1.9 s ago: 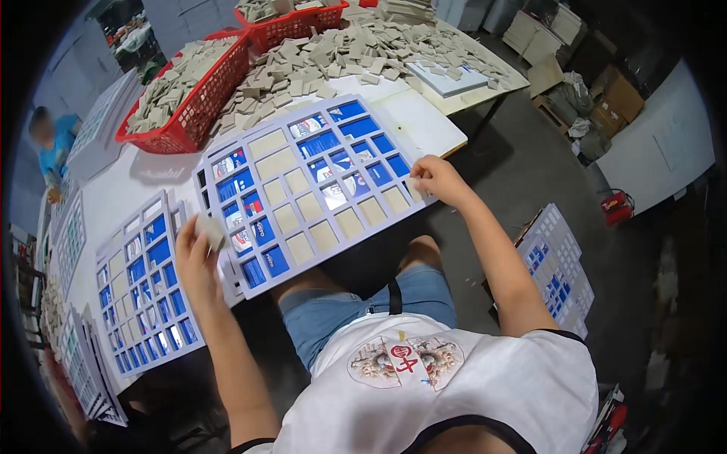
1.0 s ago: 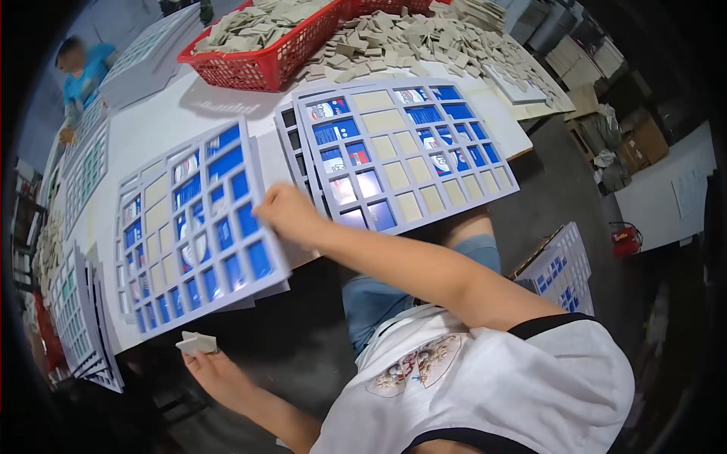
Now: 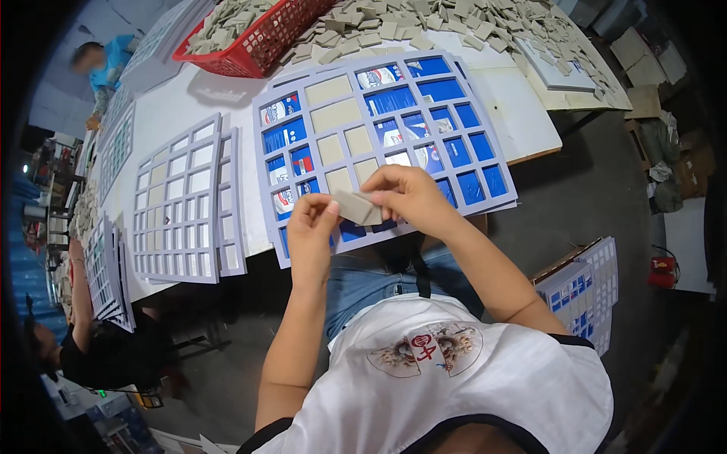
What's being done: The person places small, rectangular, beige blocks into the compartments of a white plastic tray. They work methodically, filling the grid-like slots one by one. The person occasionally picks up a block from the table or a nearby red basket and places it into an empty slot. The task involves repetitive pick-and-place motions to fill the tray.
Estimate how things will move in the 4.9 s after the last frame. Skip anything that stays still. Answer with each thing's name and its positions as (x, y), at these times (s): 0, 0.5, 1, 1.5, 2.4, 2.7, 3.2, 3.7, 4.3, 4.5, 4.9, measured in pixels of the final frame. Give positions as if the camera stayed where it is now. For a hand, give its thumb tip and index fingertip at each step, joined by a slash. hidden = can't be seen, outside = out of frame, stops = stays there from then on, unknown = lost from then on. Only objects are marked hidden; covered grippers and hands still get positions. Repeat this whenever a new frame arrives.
small bunch of beige blocks: (357, 208) (364, 231) (375, 218) hidden hidden hidden hidden hidden hidden hidden hidden
handful of beige blocks: hidden hidden hidden (403, 37) (335, 116) (339, 124) (360, 109) (378, 112) (331, 108) (350, 136) (370, 157)
beige block: hidden hidden hidden hidden hidden hidden hidden (433, 155) (439, 203) stops
beige block: hidden hidden hidden hidden hidden hidden hidden hidden (387, 114) (387, 114) (444, 129)
left hand: (332, 203)/(329, 199) (354, 231)/(350, 216) (371, 251)/(380, 226) (366, 259)/(368, 232) (361, 244)/(361, 222) (337, 151)/(313, 114) (376, 130)/(350, 97) (374, 122)/(366, 104) (339, 116)/(312, 90) (350, 146)/(338, 117) (368, 166)/(360, 138)
right hand: (376, 199)/(368, 192) (391, 237)/(383, 209) (398, 204)/(389, 176) (383, 40)/(401, 16) (330, 128)/(329, 111) (330, 131)/(325, 109) (359, 86)/(360, 93) (430, 140)/(426, 138) (444, 200)/(444, 194) (400, 125)/(408, 122) (445, 128)/(446, 117)

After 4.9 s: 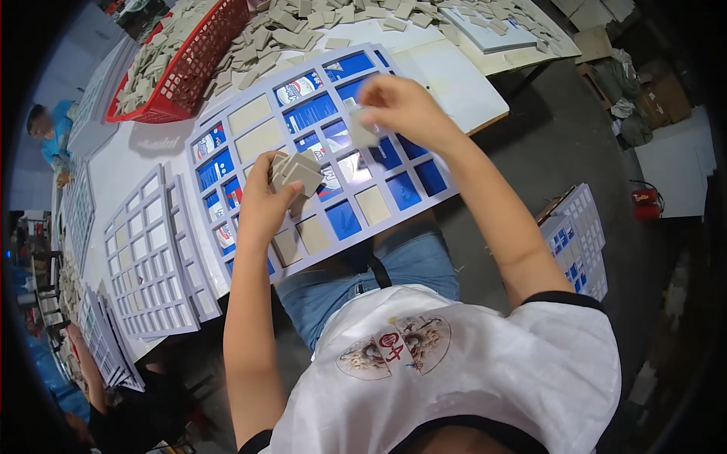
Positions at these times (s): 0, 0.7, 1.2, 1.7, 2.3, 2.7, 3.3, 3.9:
handful of beige blocks: (298, 174) (329, 191) (282, 187) (285, 185) (314, 200) (192, 262) (192, 315) (183, 308)
beige block: (363, 127) hidden hidden (406, 189) stops
beige block: hidden hidden hidden hidden (328, 193) (434, 173) (435, 178) (420, 183)
left hand: (297, 184)/(284, 157) (325, 205)/(318, 173) (277, 198)/(272, 168) (280, 193)/(272, 170) (315, 201)/(310, 178) (188, 271)/(181, 249) (184, 318)/(186, 312) (174, 322)/(176, 305)
right hand: (365, 125)/(366, 114) (372, 200)/(364, 182) (343, 202)/(331, 198) (346, 220)/(341, 216) (335, 180)/(333, 170) (440, 167)/(437, 160) (448, 200)/(439, 163) (284, 207)/(275, 184)

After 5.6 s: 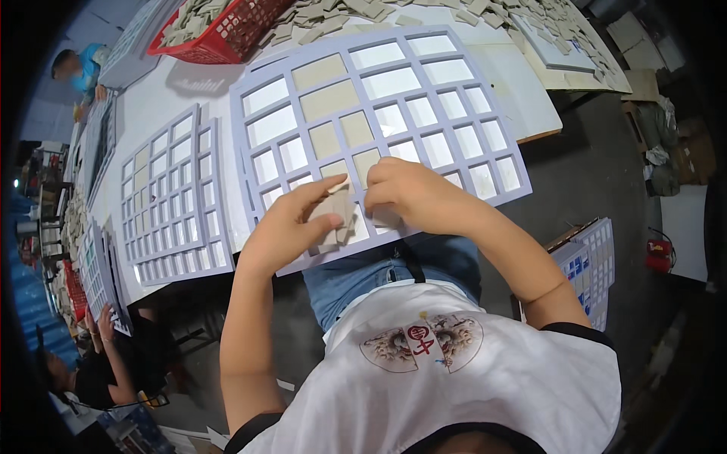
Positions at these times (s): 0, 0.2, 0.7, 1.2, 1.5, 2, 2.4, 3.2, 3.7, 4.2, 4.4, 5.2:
handful of beige blocks: (334, 213) (344, 221) (338, 226) (344, 229) (365, 191) (418, 198) (421, 200) hidden hidden hidden hidden hidden
beige block: hidden hidden hidden hidden (421, 167) (447, 186) stops
left hand: (337, 219)/(334, 191) (349, 227)/(342, 204) (347, 231)/(344, 208) (347, 237)/(347, 207) (374, 199)/(367, 170) (421, 204)/(416, 177) (420, 208)/(416, 188) (413, 238)/(424, 212) (409, 241)/(421, 214) (409, 248)/(421, 224) (409, 248)/(419, 222) (199, 251)/(190, 255)
right hand: (389, 204)/(376, 199) (387, 209)/(373, 199) (393, 236)/(382, 223) (381, 227)/(376, 213) (435, 160)/(429, 152) (460, 180)/(452, 169) (456, 209)/(451, 175) (489, 173)/(485, 154) (486, 193)/(482, 188) (467, 23)/(467, 14) (470, 30)/(464, 21) (517, 197)/(511, 158)

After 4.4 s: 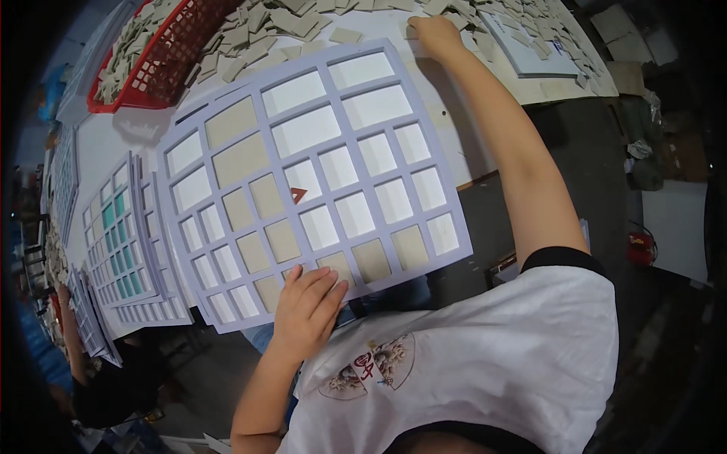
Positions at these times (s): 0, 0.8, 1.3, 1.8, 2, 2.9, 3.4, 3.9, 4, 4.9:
grid tray with white backing: (302, 191) (296, 188) (285, 189) (281, 215) (281, 215) hidden hidden hidden hidden hidden
grid tray with teal and white backing: (117, 235) (117, 235) (116, 244) (131, 233) (232, 216) (303, 191) stops
handful of beige blocks: hidden hidden hidden hidden hidden (269, 32) (268, 66) (275, 92) stops
beige block: hidden hidden hidden hidden hidden hidden hidden (181, 109) (171, 118) (277, 304)
beige block: hidden hidden hidden hidden hidden hidden hidden (297, 48) (325, 44) (302, 285)
left hand: (340, 306)/(345, 286) (166, 290)/(159, 294) (162, 265)/(153, 269) (165, 286)/(151, 292) (371, 298)/(356, 280) (263, 43)/(249, 28) (244, 68)/(238, 61) (193, 107)/(185, 103) (183, 113)/(178, 106) (280, 297)/(284, 291)
right hand: (421, 31)/(414, 21) (461, 246)/(454, 205) (451, 252)/(447, 219) (400, 232)/(388, 179) (371, 189)/(364, 132) (289, 34)/(288, 24) (285, 89)/(287, 61) (290, 64)/(292, 37) (319, 54)/(321, 23) (305, 275)/(307, 265)

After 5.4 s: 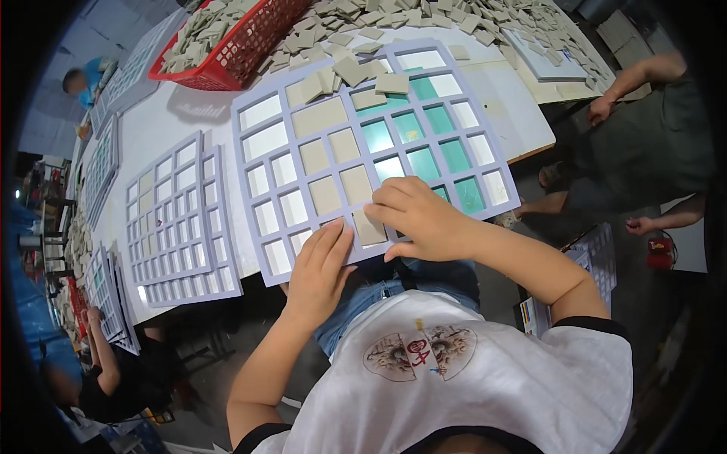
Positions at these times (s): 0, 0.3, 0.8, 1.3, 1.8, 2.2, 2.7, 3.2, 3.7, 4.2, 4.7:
handful of beige blocks: (341, 75) (341, 75) (341, 75) (341, 75) (341, 75) (341, 75) (341, 75) (341, 75) (341, 75) (342, 69) (350, 51)
beige block: (392, 83) (392, 83) (392, 82) (441, 193) (434, 206) (440, 206) (440, 206) (440, 206) (440, 206) (440, 206) hidden
beige block: hidden hidden hidden (322, 82) (407, 213) (410, 213) (407, 219) (407, 219) (407, 219) (407, 219) hidden
beige block: hidden hidden hidden hidden hidden hidden (475, 130) (489, 191) (497, 190) hidden hidden
beige block: (368, 99) (368, 99) (368, 99) (368, 99) (368, 99) (368, 99) (374, 100) (444, 173) (464, 204) (468, 208) hidden
left hand: (354, 271)/(351, 227) (356, 264)/(353, 229) (342, 257)/(346, 233) (311, 87)/(308, 69) (401, 211)/(399, 194) (401, 218)/(400, 198) (370, 103)/(376, 88) (441, 164)/(443, 140) (458, 218)/(469, 190) (334, 78)/(315, 66) (350, 74)/(347, 67)
right hand: (393, 252)/(372, 213) (390, 254)/(372, 220) (396, 90)/(397, 76) (441, 177)/(428, 173) (447, 234)/(440, 207) (368, 72)/(359, 56) (479, 119)/(475, 115) (497, 217)/(493, 181) (503, 215)/(499, 182) (356, 69)/(378, 57) (363, 63)/(368, 59)

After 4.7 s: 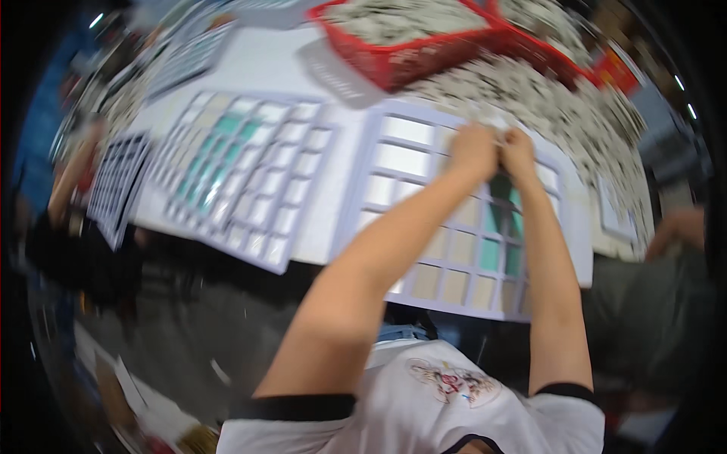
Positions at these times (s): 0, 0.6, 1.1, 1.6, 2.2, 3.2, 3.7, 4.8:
grid tray with teal and white backing: (214, 157) (218, 154) (213, 160) (420, 180) (466, 224) stops
handful of beige blocks: (495, 127) (371, 125) (263, 161) (558, 213) (513, 261) (447, 303) (517, 297) hidden
small bunch of beige blocks: hidden (202, 207) (222, 222) (237, 266) (398, 265) (409, 283) (461, 282) hidden
left hand: (485, 146)/(484, 137) (199, 196)/(199, 195) (206, 217)/(211, 210) (225, 270)/(230, 249) (402, 262)/(397, 245) (406, 281)/(423, 260) (463, 274)/(462, 263) (470, 324)/(479, 300)
right hand: (495, 141)/(500, 141) (369, 123)/(369, 124) (257, 163)/(260, 162) (554, 209)/(544, 195) (518, 258)/(518, 228) (451, 289)/(453, 281) (521, 285)/(521, 260) (489, 303)/(485, 298)

